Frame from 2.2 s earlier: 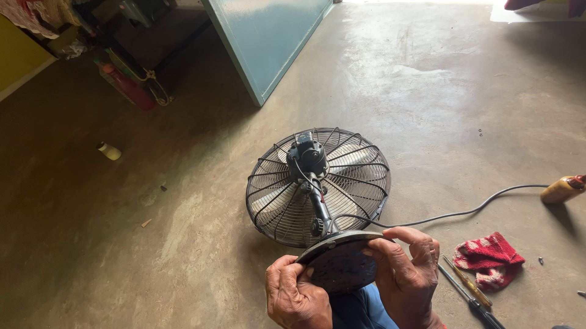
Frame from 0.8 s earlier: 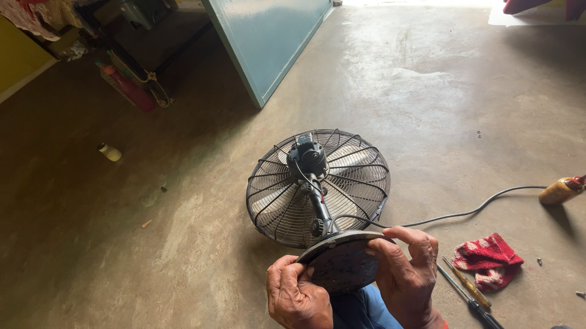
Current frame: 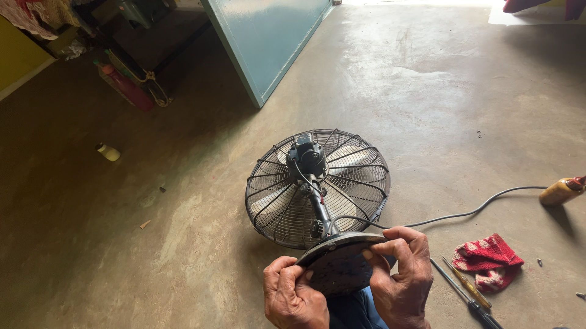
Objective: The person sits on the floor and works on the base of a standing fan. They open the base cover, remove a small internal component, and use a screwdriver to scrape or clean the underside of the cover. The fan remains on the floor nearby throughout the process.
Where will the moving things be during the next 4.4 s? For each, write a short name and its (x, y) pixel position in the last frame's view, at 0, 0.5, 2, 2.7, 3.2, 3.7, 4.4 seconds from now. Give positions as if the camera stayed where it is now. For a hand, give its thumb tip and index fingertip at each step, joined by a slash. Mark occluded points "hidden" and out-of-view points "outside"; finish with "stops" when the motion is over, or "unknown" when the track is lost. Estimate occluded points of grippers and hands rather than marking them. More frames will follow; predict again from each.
right hand: (366, 252)/(375, 252) (366, 251)/(374, 250) (365, 252)/(374, 251) (365, 255)/(383, 247) (367, 252)/(387, 242) (365, 252)/(386, 241) (418, 296)/(419, 289)

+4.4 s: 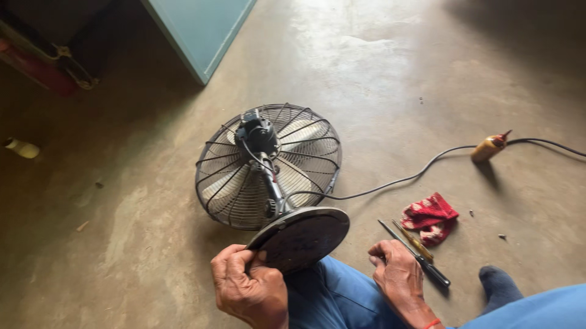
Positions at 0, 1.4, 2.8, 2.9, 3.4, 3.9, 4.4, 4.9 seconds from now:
small yellow screwdriver: (415, 242) (368, 245) (349, 248) (350, 247) (351, 247) (338, 248) (347, 239) (346, 240)
right hand: (375, 258)/(376, 251) (372, 254)/(378, 241) (365, 264)/(359, 239) (363, 263)/(362, 244) (355, 261)/(361, 242) (348, 250)/(355, 238) (360, 252)/(364, 234) (355, 249)/(359, 233)

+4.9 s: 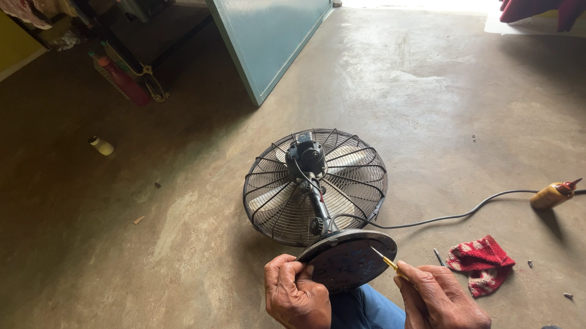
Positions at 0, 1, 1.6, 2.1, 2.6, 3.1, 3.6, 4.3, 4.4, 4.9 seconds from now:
black metal fan with round base: (316, 198) (315, 199) (314, 200) (316, 200) (315, 204) (316, 209) stops
left hand: (302, 269)/(305, 270) (300, 270)/(303, 268) (301, 270)/(304, 269) (304, 268)/(305, 269) (300, 272)/(305, 270) (303, 274)/(306, 273) (298, 280)/(305, 276) stops
right hand: (397, 276)/(403, 260) (400, 277)/(403, 264) (391, 270)/(402, 263) (388, 283)/(400, 265) (397, 272)/(403, 265) (392, 278)/(402, 270) (389, 279)/(398, 273) (389, 278)/(399, 270) (393, 275)/(403, 270) (391, 275)/(405, 267)

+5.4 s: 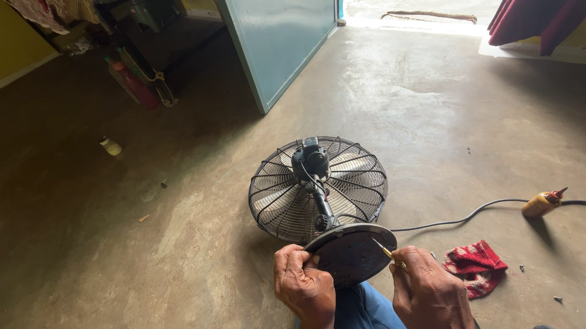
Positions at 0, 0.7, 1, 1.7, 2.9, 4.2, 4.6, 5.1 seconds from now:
small yellow screwdriver: (389, 254) (390, 256) (390, 257) (385, 256) (384, 254) (382, 250) stops
right hand: (394, 266)/(397, 256) (393, 262)/(399, 255) (392, 264)/(398, 255) (390, 264)/(393, 257) (383, 256)/(389, 262) (380, 257)/(392, 258) (379, 253)/(383, 257) (381, 244)/(379, 256)

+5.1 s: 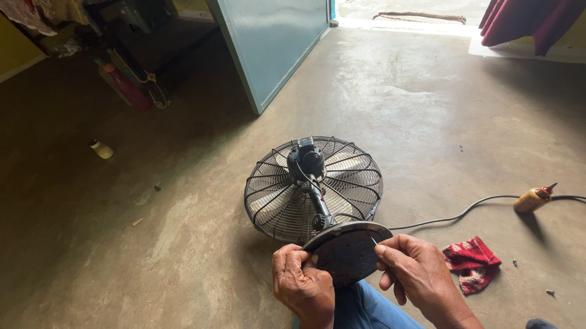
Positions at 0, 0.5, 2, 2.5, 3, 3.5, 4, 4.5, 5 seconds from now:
small yellow screwdriver: (376, 244) (396, 273) (395, 272) (400, 288) (408, 289) (409, 285) (412, 288) (410, 299) (418, 307)
left hand: (303, 260)/(308, 257) (304, 259)/(306, 257) (305, 257)/(307, 255) (304, 260)/(307, 250) (306, 264)/(307, 250) (313, 261)/(312, 255) (404, 303)/(395, 303) (395, 317)/(393, 311) (413, 320)/(413, 306)
right hand: (377, 242)/(375, 253) (385, 245)/(376, 249) (389, 246)/(381, 241) (389, 259)/(379, 251) (408, 256)/(390, 250) (417, 254)/(406, 255) (426, 264)/(414, 272) (424, 279)/(411, 285) (411, 278)/(418, 280)

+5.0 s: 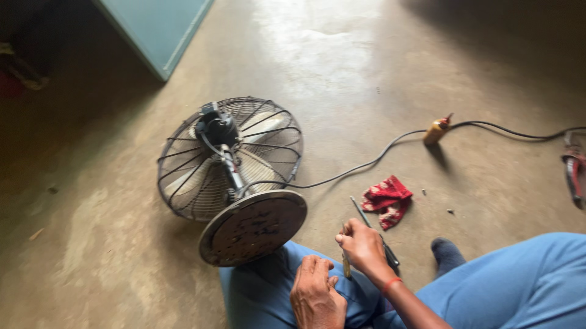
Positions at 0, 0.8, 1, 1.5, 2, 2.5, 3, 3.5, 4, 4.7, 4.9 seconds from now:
small yellow screwdriver: (346, 260) (354, 239) stops
small metal screw: (451, 211) hidden hidden hidden hidden hidden hidden hidden hidden (287, 240) hidden
left hand: (334, 281)/(332, 269) (368, 265)/(374, 252) (370, 268)/(376, 254) (373, 275)/(376, 260) (353, 268)/(356, 257) (274, 269)/(254, 260) (241, 264)/(208, 245) (234, 264)/(201, 243) (225, 269)/(203, 244) (230, 261)/(220, 242) (230, 262)/(224, 243)
right hand: (338, 235)/(345, 235) (424, 194)/(427, 194) (446, 188)/(448, 194) (437, 202)/(438, 200) (346, 226)/(340, 226) (313, 224)/(306, 224) (300, 227)/(293, 226) (297, 222)/(289, 225) (303, 224)/(298, 229) (300, 240)/(299, 245) (301, 238)/(299, 243)

